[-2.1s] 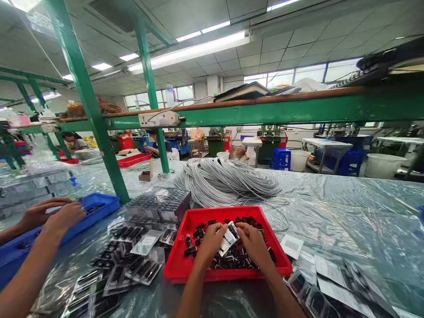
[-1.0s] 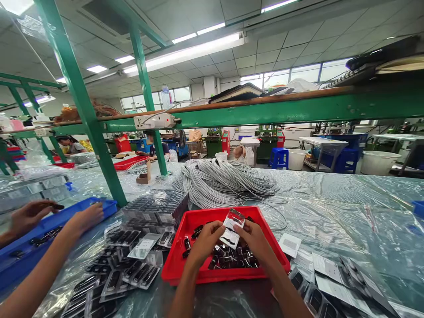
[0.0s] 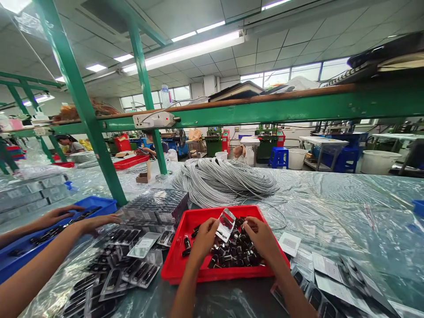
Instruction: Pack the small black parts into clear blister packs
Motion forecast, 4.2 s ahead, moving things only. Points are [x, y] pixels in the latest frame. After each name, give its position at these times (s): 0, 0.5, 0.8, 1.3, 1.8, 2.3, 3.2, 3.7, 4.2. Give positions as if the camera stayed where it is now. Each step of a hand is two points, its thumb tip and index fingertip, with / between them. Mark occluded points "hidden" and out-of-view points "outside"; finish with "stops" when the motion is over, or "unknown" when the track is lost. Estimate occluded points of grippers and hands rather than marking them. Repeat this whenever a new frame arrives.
clear blister pack with white card: [225, 224] [233, 224] [232, 222] [232, 220] [228, 222] [231, 219] [231, 232] stops
left hand: [222, 220]/[223, 228] [229, 227]/[229, 233] [228, 227]/[230, 232] [227, 223]/[227, 230] [223, 224]/[225, 230] [227, 222]/[225, 231] [230, 227]/[225, 236] stops
right hand: [243, 222]/[243, 220] [235, 222]/[234, 230] [236, 223]/[232, 230] [233, 221]/[235, 229] [232, 221]/[228, 230] [237, 222]/[239, 220] [230, 232]/[232, 240] [227, 233]/[232, 236] [230, 234]/[227, 225]

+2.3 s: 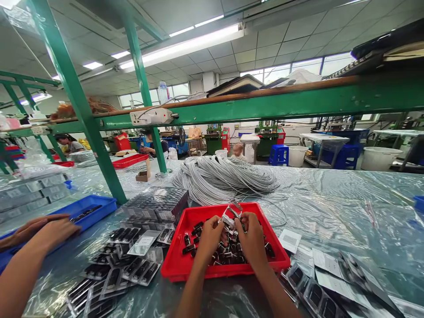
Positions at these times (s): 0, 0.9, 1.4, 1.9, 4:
clear blister pack with white card: [231, 216] [230, 229] [229, 228] [229, 230] outside
left hand: [227, 220]/[225, 228] [230, 224]/[225, 234] [231, 222]/[227, 233] [229, 221]/[226, 234] outside
right hand: [237, 219]/[239, 217] [230, 229]/[232, 237] [226, 230]/[232, 233] [230, 231]/[227, 222] outside

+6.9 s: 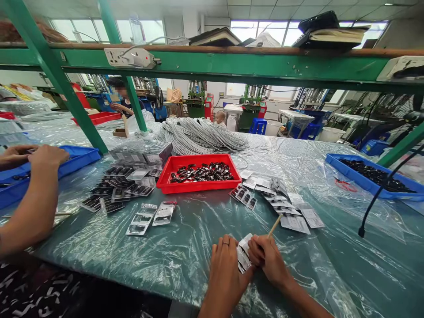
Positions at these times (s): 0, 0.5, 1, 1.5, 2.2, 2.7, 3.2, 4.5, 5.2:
clear blister pack with white card: [244, 253] [251, 248] [249, 251] [239, 242] [196, 168] [200, 167] [206, 162] [200, 160] [207, 155]
thin wooden stick: [272, 231] [273, 214] [267, 219] [254, 220] hidden hidden hidden hidden hidden
left hand: [249, 265]/[240, 248] [254, 255]/[245, 239] [252, 254]/[244, 239] [247, 255]/[235, 234] [199, 157]/[200, 165] [204, 159]/[205, 166] [205, 160]/[206, 164] [198, 156]/[197, 164] [206, 158]/[205, 166]
right hand: [252, 232]/[264, 255] [253, 216]/[260, 235] [250, 221]/[260, 241] [256, 228]/[258, 224] [201, 159]/[201, 163] [208, 160]/[206, 167] [207, 161]/[207, 164] [215, 159]/[213, 164] [212, 157]/[212, 164]

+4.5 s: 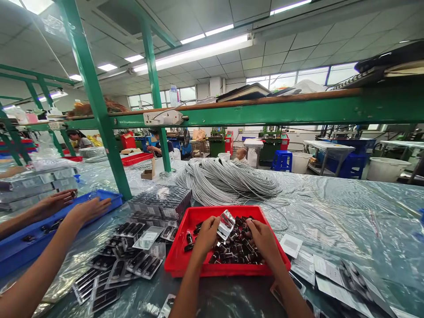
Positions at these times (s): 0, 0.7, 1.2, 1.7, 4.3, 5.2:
clear blister pack with white card: [226, 224] [236, 220] [229, 221] [231, 226] outside outside
left hand: [223, 216]/[222, 227] [234, 223]/[233, 232] [234, 222]/[232, 232] [233, 223]/[230, 235] [227, 305]/[226, 291] outside
right hand: [246, 220]/[243, 225] [242, 219]/[243, 228] [236, 222]/[235, 226] [235, 228]/[236, 229] unknown

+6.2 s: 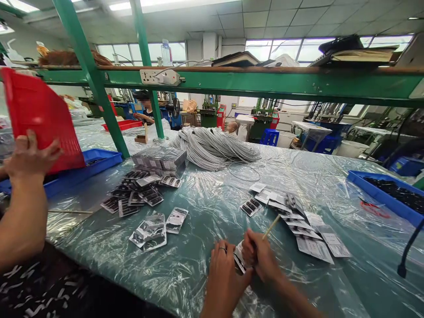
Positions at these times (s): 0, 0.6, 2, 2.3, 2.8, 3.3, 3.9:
clear blister pack with white card: [241, 258] [245, 257] [252, 255] [251, 252] [247, 248] [223, 193] [227, 185]
thin wooden stick: [260, 226] [264, 223] [270, 217] [269, 221] [273, 236] hidden hidden
left hand: [244, 267]/[238, 251] [249, 264]/[243, 249] [253, 259]/[245, 240] [252, 260]/[245, 243] [254, 262]/[241, 240] [220, 185]/[221, 192] [230, 175]/[230, 180]

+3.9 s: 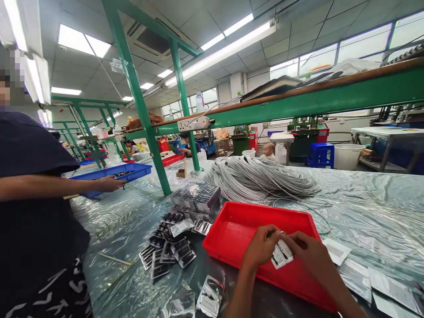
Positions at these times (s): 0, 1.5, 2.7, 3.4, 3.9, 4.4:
clear blister pack with white card: [281, 253] [275, 237] [280, 251] [282, 244] [279, 243] [279, 235]
left hand: [283, 232]/[283, 240] [271, 227]/[273, 236] [281, 236]/[282, 237] [279, 233]/[279, 241] [278, 226]/[278, 234] [279, 230]/[280, 228]
right hand: [281, 235]/[286, 246] [290, 228]/[287, 228] [281, 241]/[279, 243] [291, 239]/[282, 234] [284, 236]/[277, 229] [285, 232]/[281, 229]

